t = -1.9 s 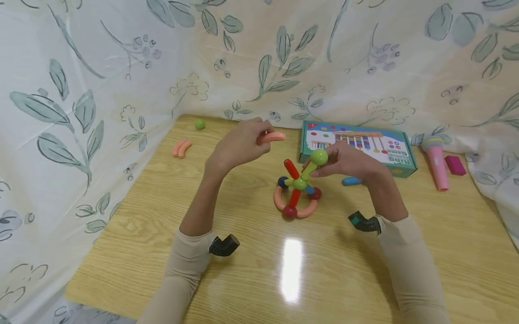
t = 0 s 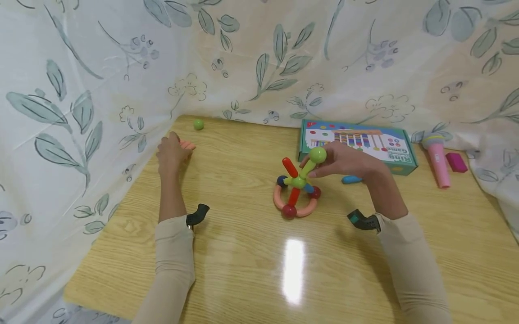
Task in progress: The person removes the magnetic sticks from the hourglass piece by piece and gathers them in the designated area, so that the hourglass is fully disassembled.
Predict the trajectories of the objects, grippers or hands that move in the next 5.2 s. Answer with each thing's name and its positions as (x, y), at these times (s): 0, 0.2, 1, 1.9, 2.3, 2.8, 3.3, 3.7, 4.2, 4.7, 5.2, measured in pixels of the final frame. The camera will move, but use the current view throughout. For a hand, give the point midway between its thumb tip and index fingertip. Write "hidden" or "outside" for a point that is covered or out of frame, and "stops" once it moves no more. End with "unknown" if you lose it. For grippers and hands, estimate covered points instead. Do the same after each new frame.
green magnetic ball: (318, 155) (318, 155) (318, 155) (318, 156) (319, 156) (317, 156) (317, 156) (315, 158) (308, 149) (254, 120) (216, 122)
left hand: (185, 145) (186, 146) (190, 139) (325, 156) (326, 163) (324, 162) (324, 160) (324, 160) (316, 153) (260, 121) (220, 123)
right hand: (311, 174) (311, 175) (314, 174) (311, 176) (306, 166) (304, 169) (304, 165) (303, 165) (307, 177) stops

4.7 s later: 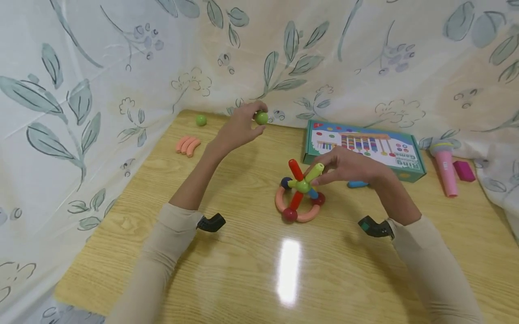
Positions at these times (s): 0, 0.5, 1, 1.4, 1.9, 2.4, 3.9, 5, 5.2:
green magnetic ball: (261, 118) (220, 119) (213, 121) stops
red magnetic stick: (295, 169) (295, 169) (295, 169) (295, 169) (295, 169) (299, 168) (300, 170) (255, 157) (249, 154)
left hand: (267, 120) (224, 120) (215, 120) (215, 117) (266, 138) (302, 181) (305, 180) (262, 165) (250, 161)
right hand: (314, 181) (314, 181) (314, 181) (314, 181) (311, 182) (315, 191) (319, 200) stops

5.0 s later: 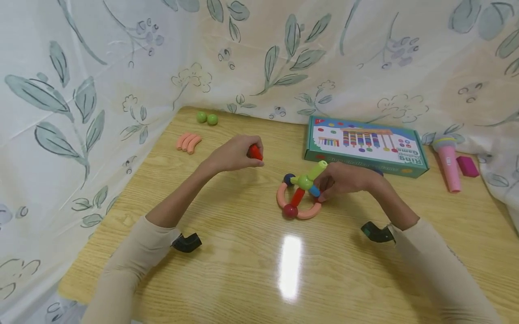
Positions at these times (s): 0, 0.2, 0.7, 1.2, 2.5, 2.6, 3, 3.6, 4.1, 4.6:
red magnetic stick: (255, 153) (250, 150) (233, 149) (235, 150) (236, 149) (235, 150) (235, 150) (236, 155) stops
left hand: (262, 161) (250, 158) (237, 155) (240, 153) (238, 152) (239, 151) (239, 149) (252, 137) (304, 163) (314, 182)

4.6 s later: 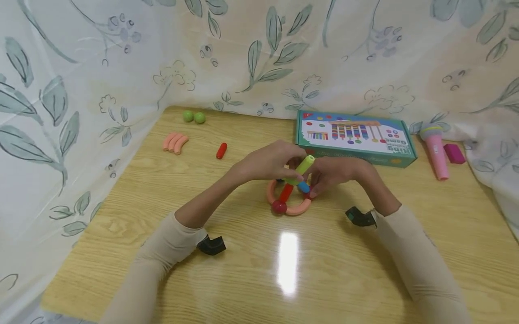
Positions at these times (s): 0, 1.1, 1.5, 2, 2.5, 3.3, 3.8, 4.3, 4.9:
light green magnetic stick: (305, 165) (287, 145) (266, 144) (244, 147) (233, 153) (229, 155) stops
left hand: (302, 176) (294, 150) (271, 148) (248, 151) (234, 150) (235, 149) (237, 148) (279, 174) (286, 179)
right hand: (308, 193) (309, 192) (309, 193) (310, 193) (310, 193) (309, 193) (308, 192) (310, 193) (339, 172)

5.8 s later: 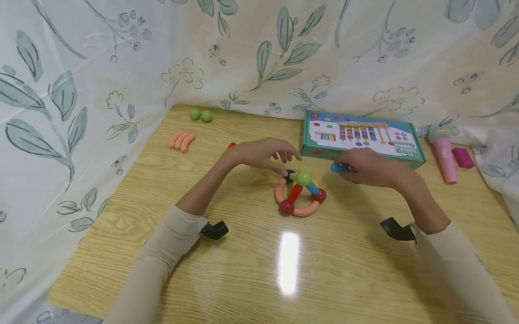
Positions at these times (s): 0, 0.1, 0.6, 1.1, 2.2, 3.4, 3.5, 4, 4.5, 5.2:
blue magnetic stick: (339, 168) (332, 158) (291, 133) (302, 130) (238, 148) (240, 159) (240, 159) (239, 154) stops
dark blue magnetic ball: hidden (346, 162) (306, 134) (282, 136) (220, 102) (219, 117) stops
left hand: (296, 167) (300, 158) (283, 129) (288, 135) (227, 102) (222, 117) (222, 118) (223, 119) (259, 117) (294, 179)
right hand: (340, 175) (331, 166) (290, 135) (299, 134) (237, 149) (244, 154) (244, 151) (244, 146) (256, 136) (316, 183)

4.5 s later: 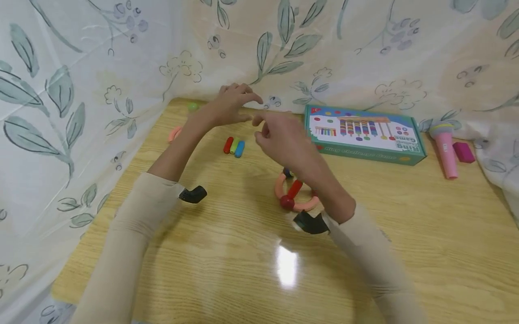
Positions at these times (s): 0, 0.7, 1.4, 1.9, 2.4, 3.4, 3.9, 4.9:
magnetic hourglass structure with peach ring base: (298, 190) (300, 188) (311, 180) (314, 180) (312, 181) stops
left hand: (259, 111) (294, 174) (308, 165) (311, 163) (330, 171) (324, 180) stops
right hand: (257, 132) (317, 178) (329, 185) (337, 188) (331, 187) stops

